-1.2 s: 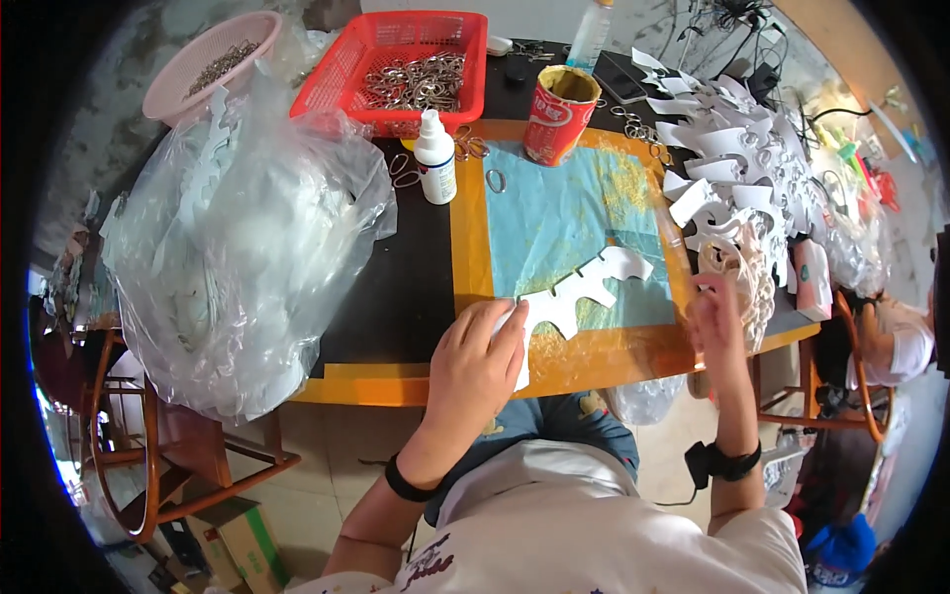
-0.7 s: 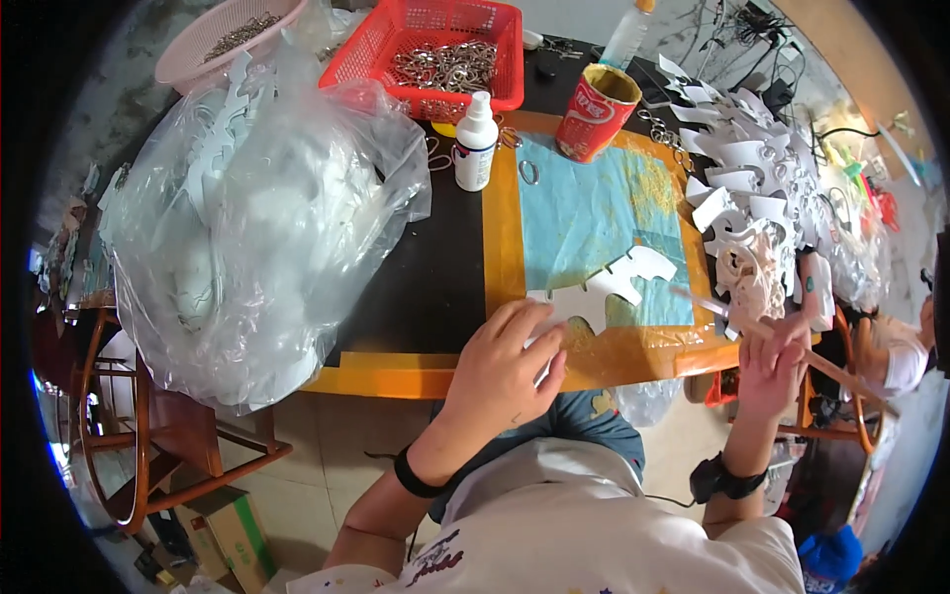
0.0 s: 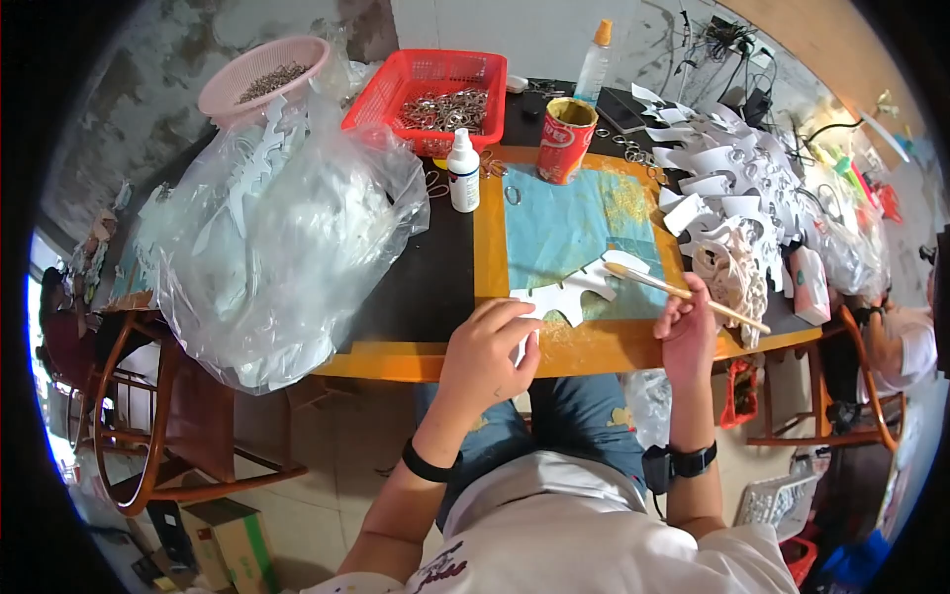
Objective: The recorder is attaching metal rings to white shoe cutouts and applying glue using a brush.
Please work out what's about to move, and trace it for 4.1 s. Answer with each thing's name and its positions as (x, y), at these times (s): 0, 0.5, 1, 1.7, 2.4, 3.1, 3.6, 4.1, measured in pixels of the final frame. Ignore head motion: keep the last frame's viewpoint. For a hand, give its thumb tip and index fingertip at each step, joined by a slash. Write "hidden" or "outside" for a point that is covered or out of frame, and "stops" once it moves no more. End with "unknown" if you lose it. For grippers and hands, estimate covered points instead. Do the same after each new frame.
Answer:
wooden-handled glue brush: (687, 296) (686, 307) (680, 316) (722, 99) (665, 66) (704, 98) (711, 255) (628, 346)
left hand: (529, 336)/(537, 325) (530, 338)/(538, 328) (527, 341)/(534, 330) (531, 350)/(538, 335) (535, 352)/(541, 336) (535, 352)/(541, 336) (536, 354)/(543, 336) (540, 366)/(546, 346)
right hand: (707, 292)/(686, 279) (702, 300)/(686, 293) (691, 308)/(674, 305) (674, 102)/(678, 111) (627, 77)/(631, 86) (674, 92)/(671, 98) (708, 244)/(700, 242) (595, 335)/(604, 329)

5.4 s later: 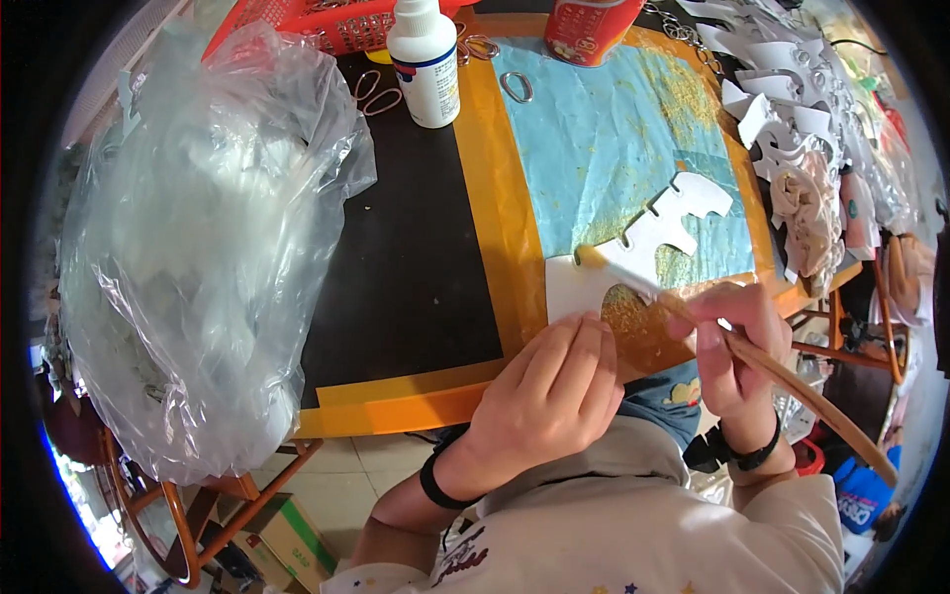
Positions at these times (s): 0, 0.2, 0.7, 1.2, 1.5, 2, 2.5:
wooden-handled glue brush: (742, 349) (748, 347) (756, 346) (761, 358) (761, 358) (753, 343) (761, 332)
right hand: (701, 318)/(704, 310) (703, 323)/(706, 315) (708, 321)/(709, 314) (687, 319)/(682, 306) (688, 322)/(685, 318) (690, 315)/(686, 315) (712, 300)/(707, 294)

